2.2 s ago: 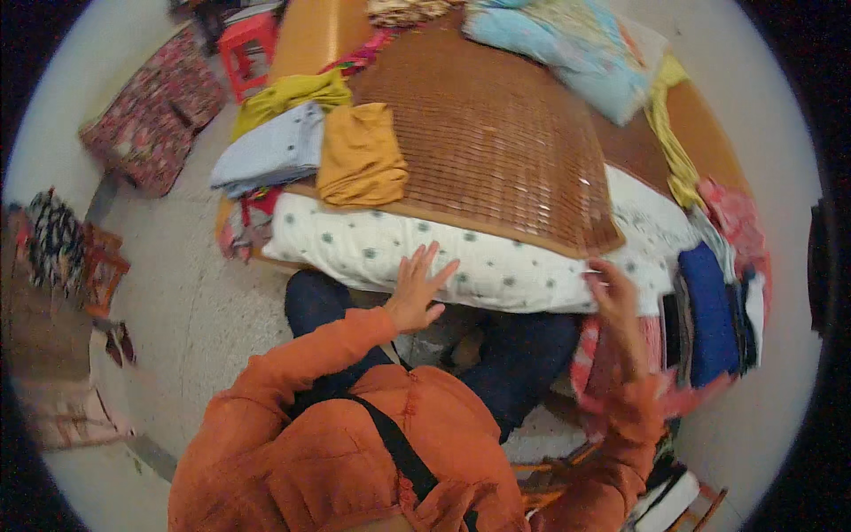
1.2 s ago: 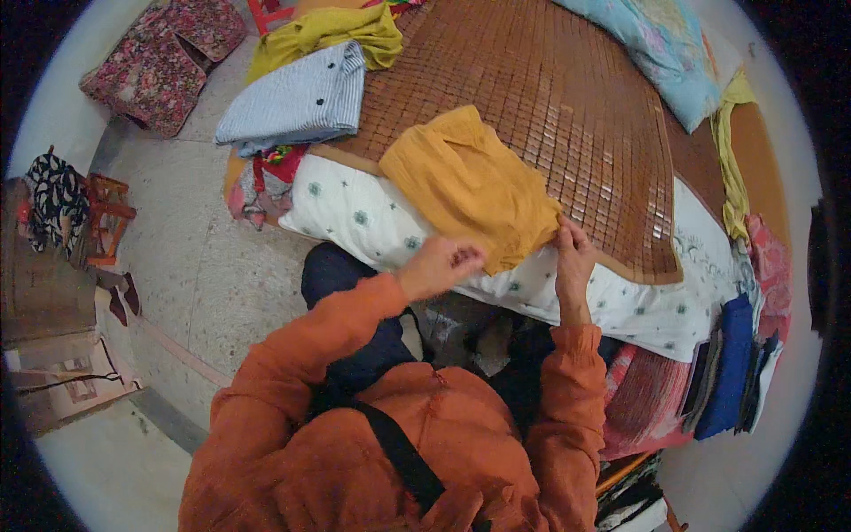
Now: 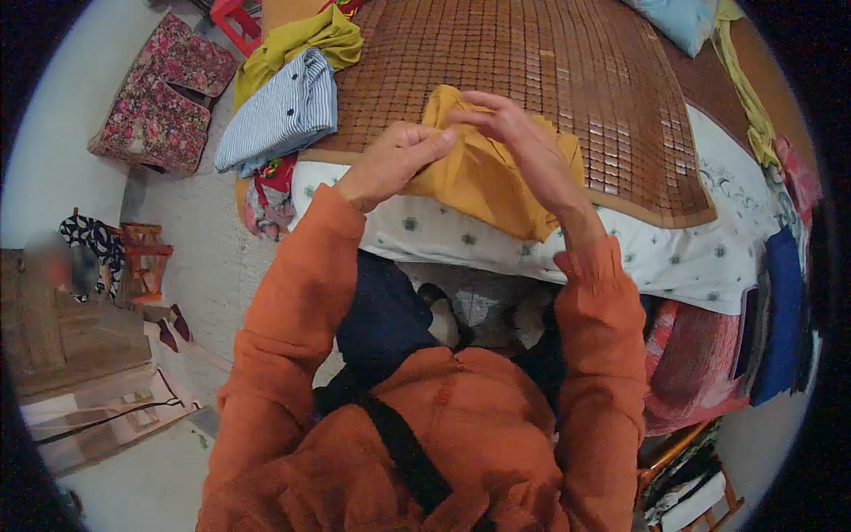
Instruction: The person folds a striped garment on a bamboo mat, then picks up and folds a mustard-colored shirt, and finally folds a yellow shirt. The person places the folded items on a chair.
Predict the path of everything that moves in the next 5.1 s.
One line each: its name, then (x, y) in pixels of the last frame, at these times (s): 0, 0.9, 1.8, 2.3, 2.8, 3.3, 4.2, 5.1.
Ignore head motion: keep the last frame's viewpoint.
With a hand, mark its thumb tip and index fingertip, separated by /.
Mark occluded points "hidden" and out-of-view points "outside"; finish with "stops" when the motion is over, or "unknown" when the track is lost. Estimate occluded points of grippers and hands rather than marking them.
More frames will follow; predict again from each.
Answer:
mustard button-up shirt: (489, 180) (483, 150) (484, 139) (493, 142) (500, 115) (514, 144) (480, 181) (394, 212)
left hand: (451, 137)/(461, 161) (440, 125)/(444, 142) (447, 106)/(456, 113) (453, 106)/(468, 120) (475, 56)/(473, 72) (458, 135)/(483, 151) (427, 209)/(465, 216) (233, 270)/(277, 199)
right hand: (508, 117)/(478, 115) (518, 116)/(509, 120) (515, 115)/(495, 115) (528, 119)/(506, 120) (557, 57)/(542, 59) (583, 96)/(551, 92) (524, 167)/(493, 171) (550, 94)/(550, 104)

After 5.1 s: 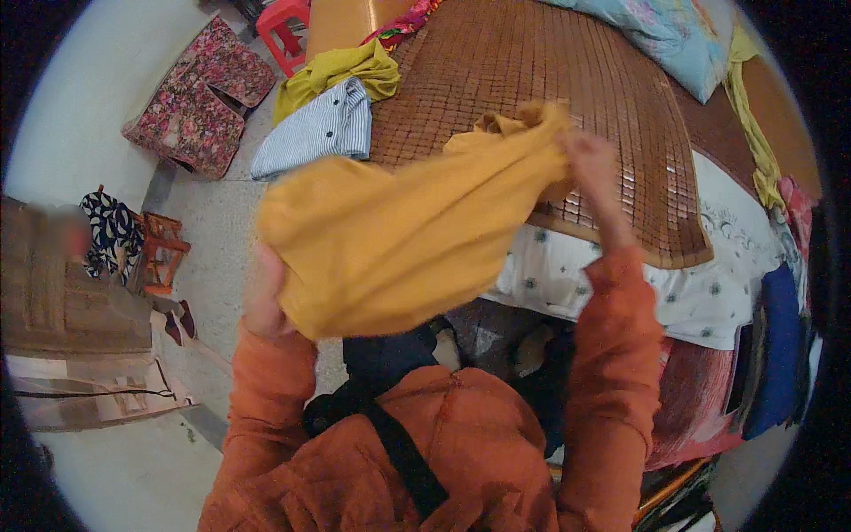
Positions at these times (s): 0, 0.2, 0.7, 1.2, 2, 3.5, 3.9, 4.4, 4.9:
mustard button-up shirt: (412, 226) (487, 141) (465, 245) (465, 247) (464, 253) (465, 197) (465, 194) (461, 189) (474, 186)
left hand: (272, 255)/(314, 205) (265, 227)/(316, 193) (289, 251)/(324, 231) (289, 265)/(319, 245) (292, 268)/(327, 250) (311, 200)/(348, 188) (363, 225)/(390, 215) (445, 261)/(461, 262) (440, 240)/(462, 224)
right hand: (555, 137)/(555, 147) (679, 12)/(680, 21) (619, 185)/(635, 177) (598, 246)/(609, 229) (686, 239)/(679, 234) (540, 238)/(542, 253) (540, 215)/(532, 226) (490, 176)/(490, 155) (480, 261)/(502, 229)

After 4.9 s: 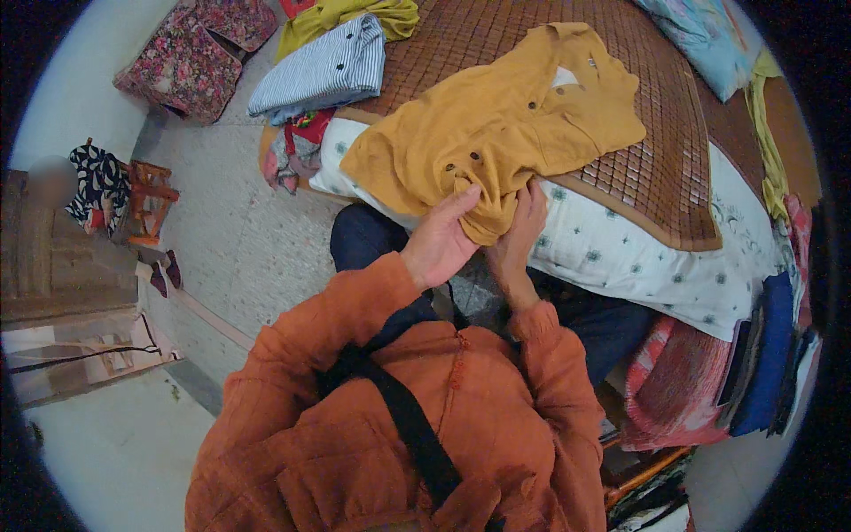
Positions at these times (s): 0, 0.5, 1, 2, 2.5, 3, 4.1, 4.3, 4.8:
mustard button-up shirt: (503, 133) (501, 131) (465, 162) (496, 159) (496, 169) (499, 170) (508, 150) (526, 135) (476, 138)
left hand: (465, 181)/(488, 169) (365, 121)/(383, 105) (333, 140)/(367, 129) (412, 212)/(434, 222) (388, 207)/(403, 191) (409, 215)/(432, 205) (447, 234)/(458, 204) (472, 248)/(487, 213) (354, 157)/(395, 142)
right hand: (496, 213)/(523, 183) (533, 233)/(542, 218) (468, 309)/(453, 293) (533, 230)/(522, 214) (563, 241)/(554, 226) (555, 250)/(547, 235) (530, 245)/(559, 210) (509, 213)/(513, 173) (474, 198)/(469, 167)

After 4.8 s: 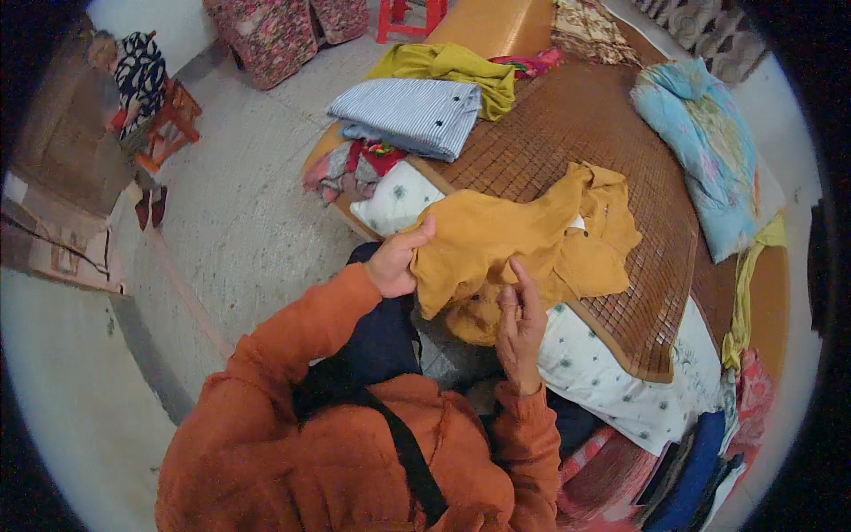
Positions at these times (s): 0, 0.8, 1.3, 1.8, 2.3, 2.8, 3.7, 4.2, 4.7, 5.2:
mustard button-up shirt: (532, 246) (487, 240) (468, 252) (475, 249) (479, 255) (521, 291) (533, 296) (524, 308) (632, 196) (520, 285)
left hand: (432, 215)/(464, 217) (389, 233)/(421, 228) (374, 227)/(406, 217) (380, 228)/(414, 223) (363, 244)/(398, 241) (402, 282)/(429, 295) (359, 250)/(391, 262) (395, 193)/(417, 207) (440, 84)/(475, 91) unknown
right hand: (508, 290)/(514, 264) (433, 312)/(437, 269) (381, 442)/(358, 416) (412, 319)/(430, 268) (522, 247)/(535, 242) (593, 325)/(585, 320) (626, 352)/(620, 343) (611, 336)/(603, 325) (719, 307)/(737, 295) (570, 408)/(569, 396)

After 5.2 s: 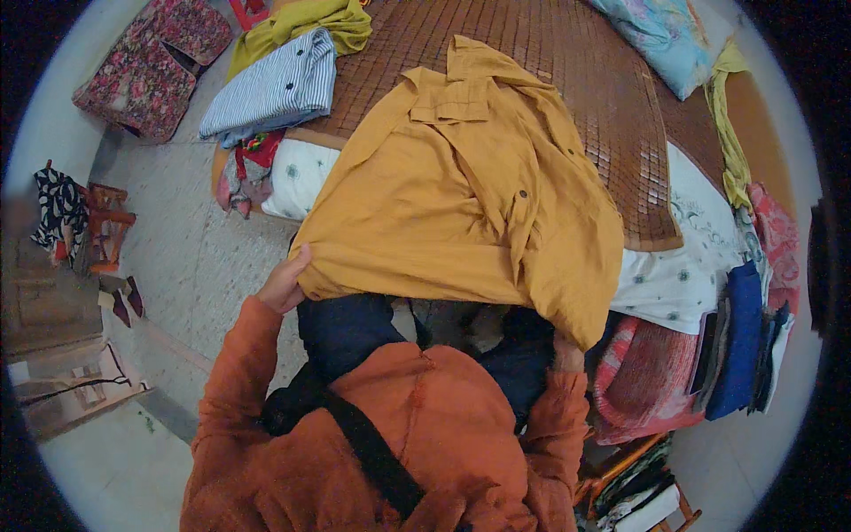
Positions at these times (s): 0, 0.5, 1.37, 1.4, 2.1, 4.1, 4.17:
mustard button-up shirt: (472, 199) (465, 201) (466, 208) (467, 208) (477, 172) (626, 215) (628, 207)
right hand: (581, 310)/(576, 295) (583, 302)/(573, 288) (598, 285)/(585, 272) (597, 285)/(583, 271) (639, 229)/(626, 212) (706, 231)/(694, 201) (714, 209)/(704, 182)

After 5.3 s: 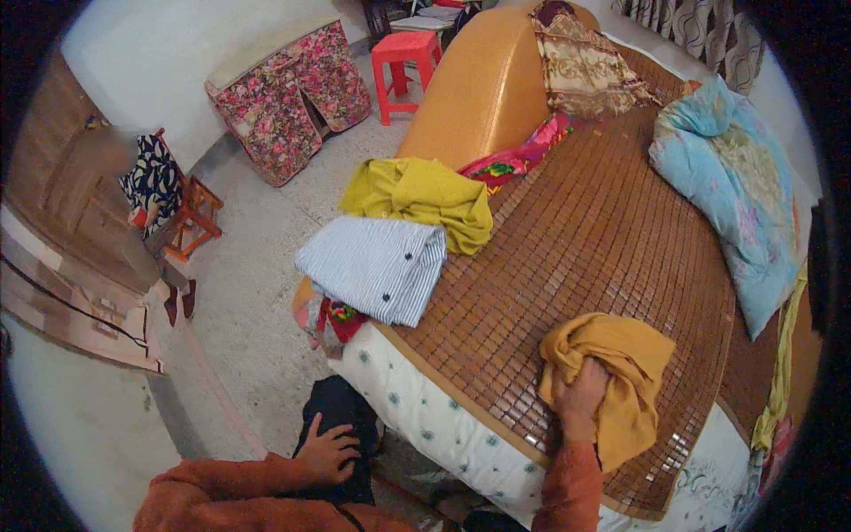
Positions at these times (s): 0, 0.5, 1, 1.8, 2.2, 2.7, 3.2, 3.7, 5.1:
mustard button-up shirt: (618, 379) (598, 329) stops
yellow-green dotted shirt: (423, 197) (423, 197) (423, 197) (423, 197) (423, 197) (404, 193) outside (47, 139) (43, 193)
left hand: (351, 465)/(353, 456) (319, 487)/(338, 474) (167, 450)/(184, 452) (167, 393)/(182, 382) (189, 383)/(209, 363) (178, 338)/(194, 307) (224, 114)/(262, 126) (79, 52)/(109, 27) (40, 172)/(59, 156)
right hand: (560, 370)/(582, 360) outside/(209, 465) unknown

